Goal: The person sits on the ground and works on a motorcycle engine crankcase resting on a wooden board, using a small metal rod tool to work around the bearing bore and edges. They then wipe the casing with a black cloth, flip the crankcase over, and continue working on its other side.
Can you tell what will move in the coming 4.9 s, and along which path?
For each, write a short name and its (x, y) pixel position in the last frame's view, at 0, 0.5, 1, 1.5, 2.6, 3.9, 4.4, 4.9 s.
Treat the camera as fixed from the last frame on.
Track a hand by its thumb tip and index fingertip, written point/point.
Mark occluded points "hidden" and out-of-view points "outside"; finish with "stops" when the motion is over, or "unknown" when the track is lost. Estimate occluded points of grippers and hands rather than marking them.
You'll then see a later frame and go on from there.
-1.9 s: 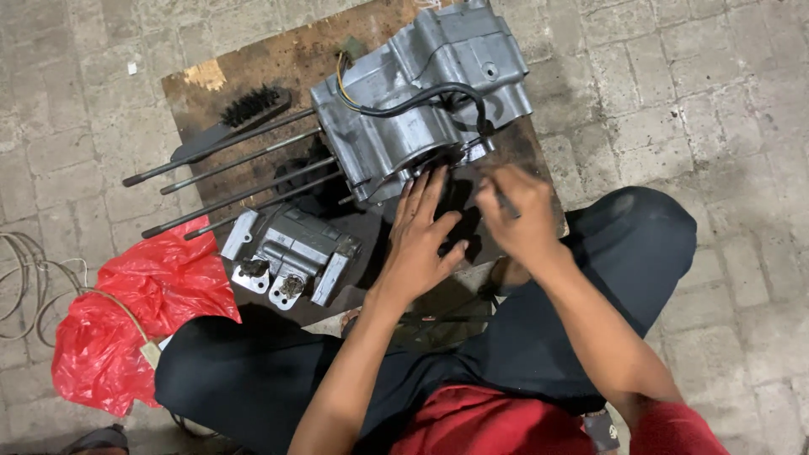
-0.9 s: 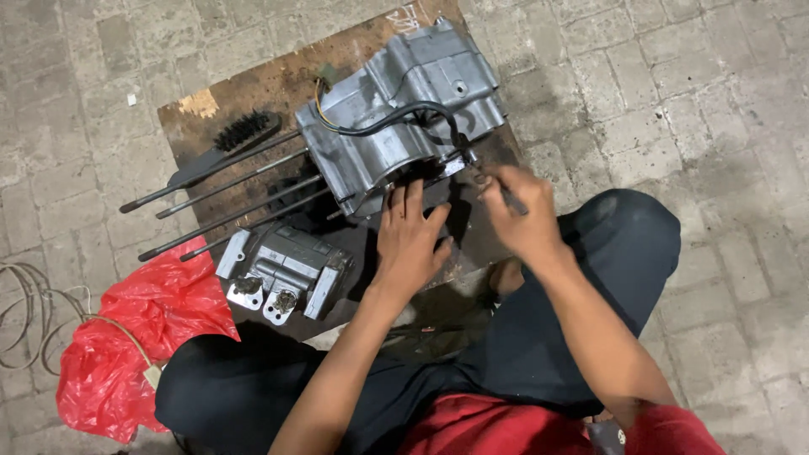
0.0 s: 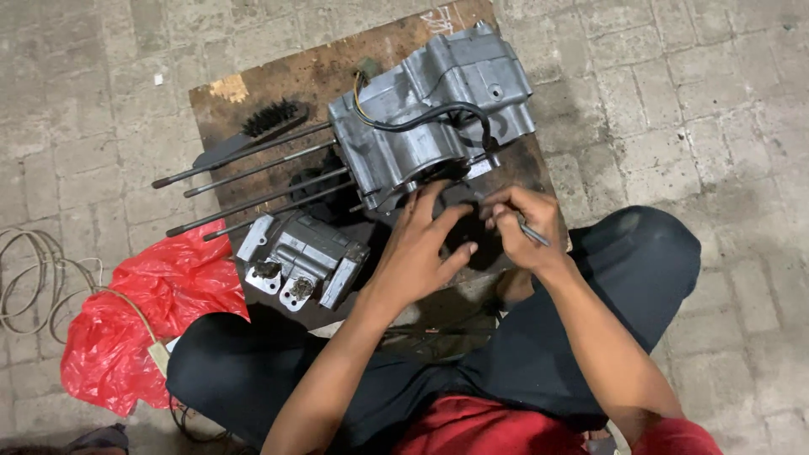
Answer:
small dark metal rod tool: (522, 226) (493, 232) (460, 228) (460, 240) stops
flat silver metal blade: hidden (411, 271) (441, 261) hidden (485, 198) (502, 172) stops
left hand: (471, 247)/(468, 209) (391, 268)/(381, 279) (437, 274)/(431, 250) (443, 266)/(451, 250) (439, 230)/(434, 210) (453, 244)/(449, 201) stops
right hand: (499, 204)/(484, 206) (471, 210)/(470, 211) (472, 236)/(459, 221) (456, 261)/(455, 248) (495, 209)/(486, 214) (508, 186)/(505, 181) (506, 188)/(498, 185) (501, 186)/(492, 181)

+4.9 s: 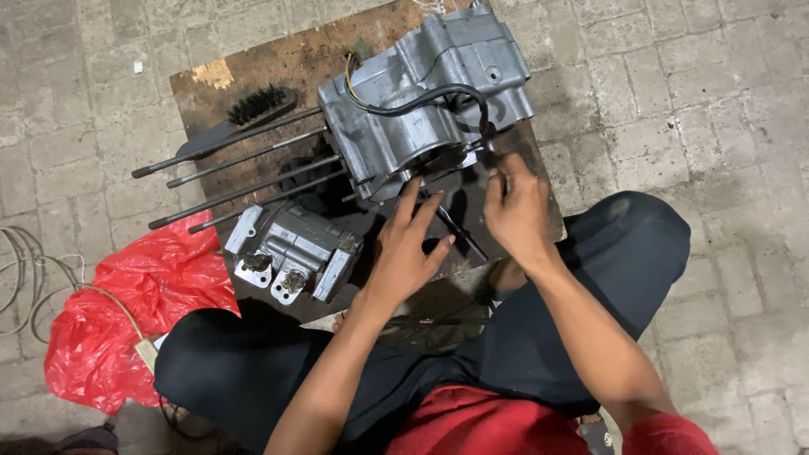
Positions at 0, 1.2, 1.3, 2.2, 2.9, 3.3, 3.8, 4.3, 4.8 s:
flat silver metal blade: (494, 162) (498, 160) (489, 164) (477, 169) (474, 168) (473, 170) (499, 160) (481, 173) (494, 160)
right hand: (495, 176)/(486, 171) (506, 171)/(502, 171) (490, 178)/(487, 174) (484, 178)/(479, 170) (477, 183)/(477, 178) (475, 183)/(474, 173) (504, 170)/(499, 166) (483, 185)/(477, 174) (496, 176)/(495, 166)

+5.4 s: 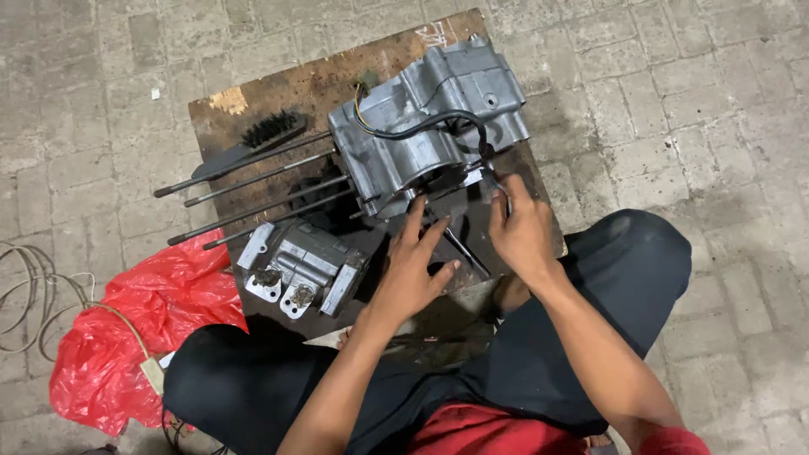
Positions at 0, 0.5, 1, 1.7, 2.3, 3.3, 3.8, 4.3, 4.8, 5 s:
flat silver metal blade: (492, 181) (484, 191) (486, 188) (488, 185) (475, 191) (474, 189) (492, 183) (469, 196) (480, 189) (468, 193)
right hand: (500, 199)/(496, 186) (484, 209)/(480, 194) (485, 203)/(481, 193) (488, 202)/(484, 195) (480, 205)/(475, 201) (479, 204)/(472, 197) (491, 196)/(481, 187) (472, 210)/(469, 200) (485, 195)/(481, 191) (471, 210)/(472, 219)

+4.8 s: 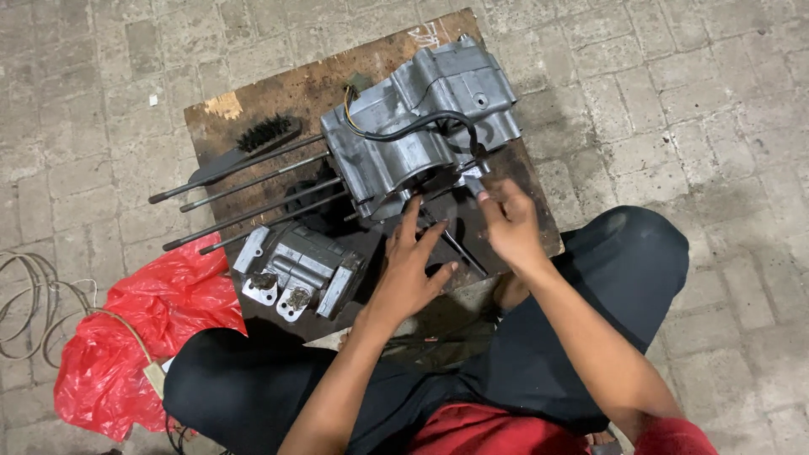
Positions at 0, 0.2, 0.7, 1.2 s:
right hand: (482, 193)/(478, 189) (469, 209)/(470, 218) (487, 191)/(478, 202) (484, 181)/(474, 190)

